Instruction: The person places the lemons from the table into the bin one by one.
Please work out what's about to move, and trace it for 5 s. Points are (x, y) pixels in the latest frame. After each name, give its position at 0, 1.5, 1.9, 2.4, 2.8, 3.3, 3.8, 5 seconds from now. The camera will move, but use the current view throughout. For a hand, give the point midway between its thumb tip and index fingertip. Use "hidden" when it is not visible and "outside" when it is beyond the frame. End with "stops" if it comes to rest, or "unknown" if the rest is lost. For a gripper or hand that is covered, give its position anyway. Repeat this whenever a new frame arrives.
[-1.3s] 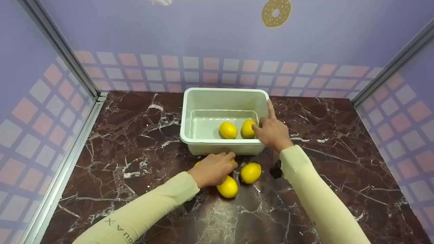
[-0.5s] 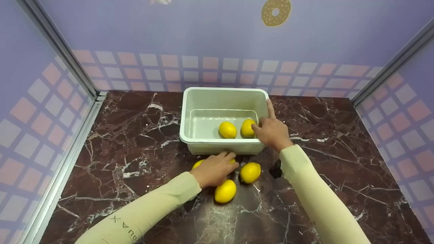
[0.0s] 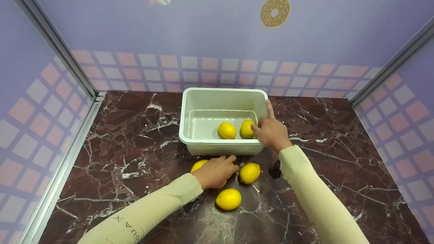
yellow lemon: hidden (227, 164) (228, 163) (230, 163) (231, 163) (233, 162) (235, 162) (238, 161)

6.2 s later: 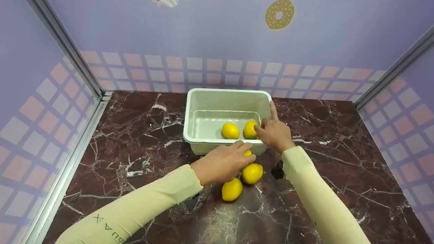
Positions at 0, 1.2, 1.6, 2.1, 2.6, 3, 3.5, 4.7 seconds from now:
yellow lemon: (244, 154) (245, 141) (245, 136) (246, 128) (244, 122) (243, 118) (243, 113) (244, 108)
left hand: (242, 160) (243, 147) (242, 142) (242, 135) (242, 127) (242, 123) (242, 119) (243, 111)

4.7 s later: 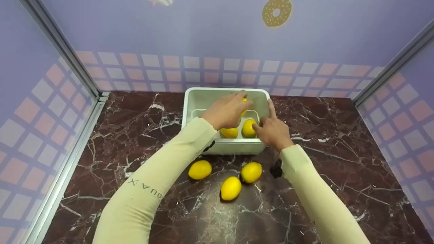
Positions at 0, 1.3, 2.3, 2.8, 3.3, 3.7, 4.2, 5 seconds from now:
yellow lemon: (241, 106) (241, 100) (234, 124) stops
left hand: (241, 110) (239, 105) (238, 105) (235, 109) (236, 110) (238, 113) (238, 114) (238, 120)

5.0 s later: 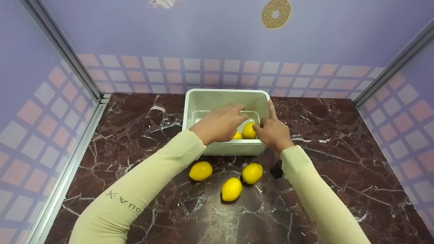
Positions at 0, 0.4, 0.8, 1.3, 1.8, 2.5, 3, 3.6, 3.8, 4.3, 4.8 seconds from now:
left hand: (238, 120) (237, 124) (237, 125) (238, 130) (238, 135) (240, 144) (241, 151) (242, 160) (244, 163) (244, 168) (241, 175)

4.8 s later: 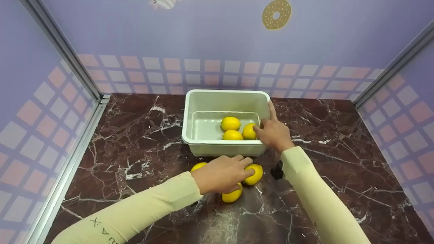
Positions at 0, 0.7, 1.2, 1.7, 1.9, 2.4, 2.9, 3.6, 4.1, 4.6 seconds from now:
yellow lemon: (252, 174) (252, 174) (252, 174) (252, 174) (252, 174) (253, 174) (257, 179) (266, 190) stops
left hand: (241, 176) (241, 183) (241, 187) (241, 189) (240, 190) (240, 189) (239, 190) (234, 192) stops

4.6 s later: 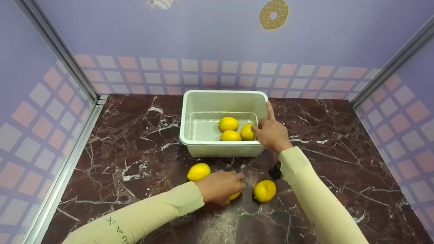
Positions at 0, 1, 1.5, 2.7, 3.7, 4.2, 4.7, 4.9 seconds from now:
yellow lemon: (233, 190) (236, 185) (237, 180) (240, 164) (244, 146) (244, 138) (243, 133) (243, 130)
left hand: (233, 191) (234, 184) (235, 180) (239, 164) (242, 148) (245, 140) (245, 136) (243, 133)

